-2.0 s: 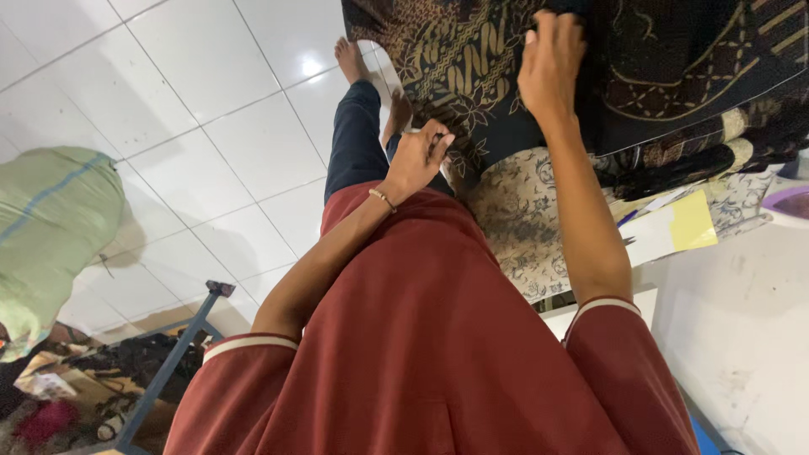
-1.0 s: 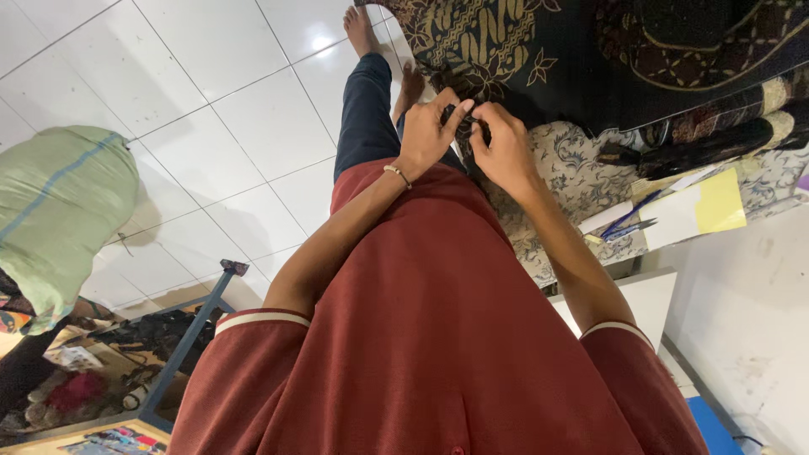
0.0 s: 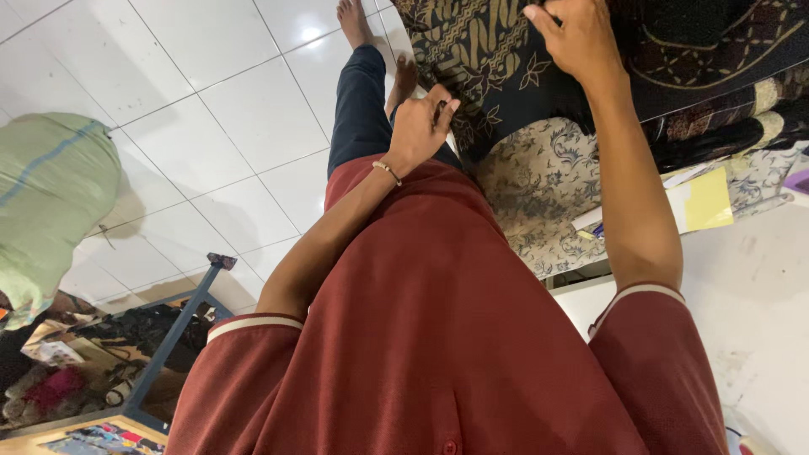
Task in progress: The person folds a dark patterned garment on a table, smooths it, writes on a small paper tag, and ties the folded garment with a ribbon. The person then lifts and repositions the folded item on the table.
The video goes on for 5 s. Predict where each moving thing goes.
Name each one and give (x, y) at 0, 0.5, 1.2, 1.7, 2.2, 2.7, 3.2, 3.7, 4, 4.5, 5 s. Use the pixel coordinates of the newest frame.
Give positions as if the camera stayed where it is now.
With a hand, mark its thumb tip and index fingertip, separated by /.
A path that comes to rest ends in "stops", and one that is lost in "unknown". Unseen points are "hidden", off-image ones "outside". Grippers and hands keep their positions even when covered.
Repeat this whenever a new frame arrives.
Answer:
dark batik garment piece: (582, 44) (573, 43) (574, 31) outside outside outside (593, 3) outside outside outside outside
left hand: (457, 103)/(446, 104) (456, 92)/(445, 99) (446, 104)/(419, 48) (433, 118)/(414, 80) (477, 70)/outside (465, 76)/outside (392, 23)/(410, 15) outside outside outside outside

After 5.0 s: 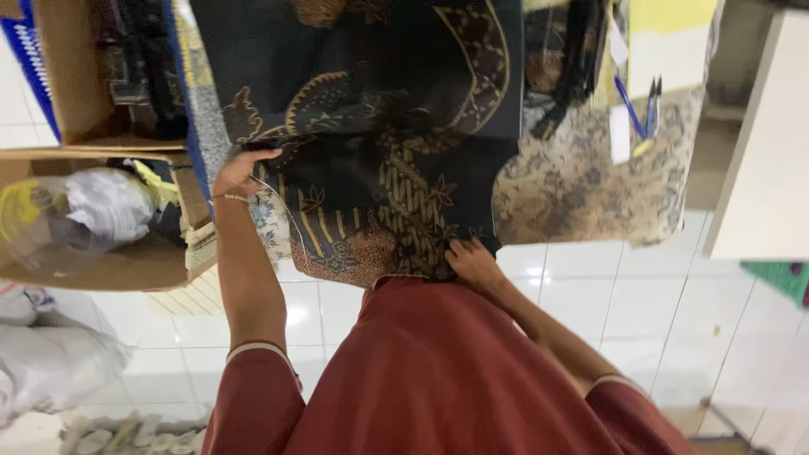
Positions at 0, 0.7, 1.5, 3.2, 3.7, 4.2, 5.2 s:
dark batik garment piece: (379, 114) (365, 119) (354, 117) (396, 29) (426, 75) (462, 34) (399, 146)
left hand: (276, 150)/(271, 152) (270, 172)/(273, 173) (265, 165)/(263, 167) unknown
right hand: (455, 265)/(451, 257) (493, 216)/(465, 218) (475, 132)/(487, 140) outside outside outside (503, 187)/(507, 188)

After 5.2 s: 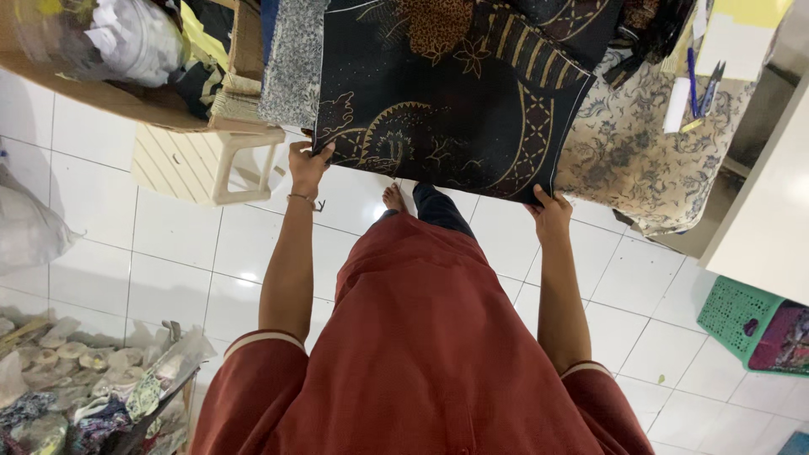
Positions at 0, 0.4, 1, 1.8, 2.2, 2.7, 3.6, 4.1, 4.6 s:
dark batik garment piece: (445, 101) (453, 97) (474, 90) (601, 10) (536, 87) (533, 91) (544, 103) (539, 87) (493, 76)
left hand: (332, 147)/(311, 146) (359, 144)/(329, 165) (462, 136)/(457, 141) (644, 134)/(651, 98) (553, 180)/(563, 162) (546, 190)/(564, 150) (557, 48)/(549, 7) (530, 105)/(525, 83) (477, 173)/(477, 173)
right hand: (535, 180)/(537, 182) (545, 173)/(541, 173) (557, 168)/(569, 172) (559, 135)/(582, 98) (681, 124)/(632, 108) (632, 150)/(648, 137) (643, 182)/(640, 176) (576, 141)/(586, 112) (433, 107)/(451, 66)

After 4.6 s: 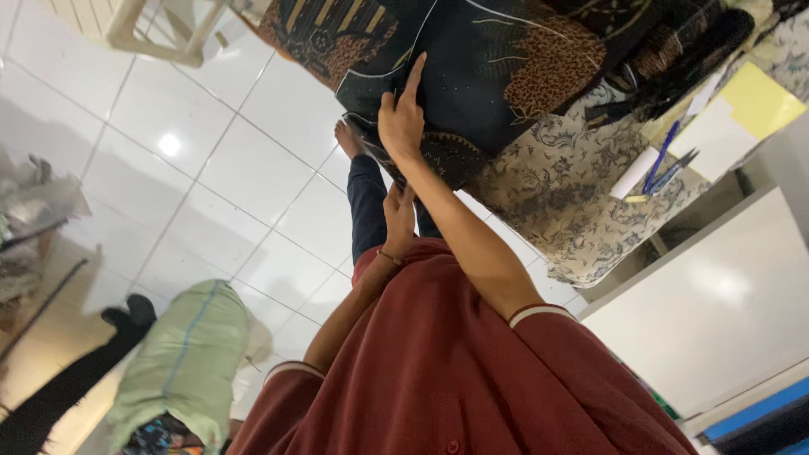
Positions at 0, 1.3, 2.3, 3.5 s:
dark batik garment piece: (468, 88) (480, 93) (426, 100) (417, 113)
left hand: (414, 181)/(416, 178) (474, 132)/(481, 95) (465, 83)/(465, 42) outside/(460, 25)
right hand: (392, 94)/(429, 57) (456, 164)/(486, 149) (374, 151)/(395, 116) (400, 130)/(427, 131)

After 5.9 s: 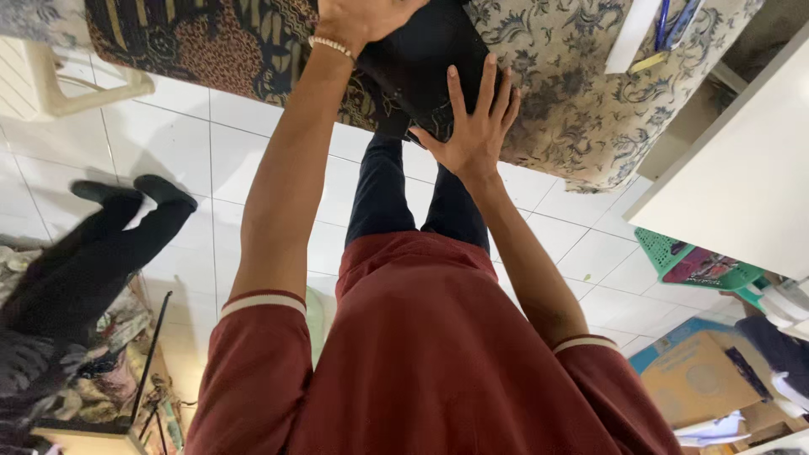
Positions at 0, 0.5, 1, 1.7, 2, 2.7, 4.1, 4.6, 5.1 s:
dark batik garment piece: (430, 63) (421, 59) (443, 33) stops
blue ballpoint pen: (662, 23) (645, 5) (736, 71) (683, 90) (692, 80) (696, 74) (699, 80) stops
right hand: (418, 124)/(453, 71) (639, 19)/(658, 0) (669, 64)/(681, 61) (650, 54)/(654, 59) (657, 43)/(663, 49) (663, 38)/(665, 42) (665, 43)/(664, 52) (665, 49)/(665, 53) (667, 49)/(662, 56)

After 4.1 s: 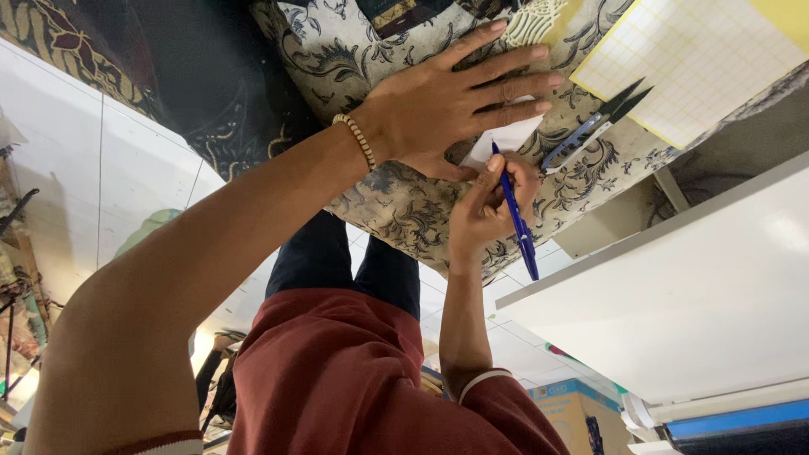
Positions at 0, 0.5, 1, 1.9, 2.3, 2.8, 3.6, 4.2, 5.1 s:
blue ballpoint pen: (514, 210) (519, 213) (519, 211) (526, 213) (528, 213) (525, 208) (534, 213) (513, 207) (513, 202)
right hand: (500, 156)/(501, 164) (501, 162)/(504, 164) (504, 162)/(505, 164) (511, 160)/(510, 167) (514, 164)/(512, 171) (509, 161)/(509, 165) (515, 163)/(512, 169) (497, 157)/(502, 157) (498, 150)/(498, 154)

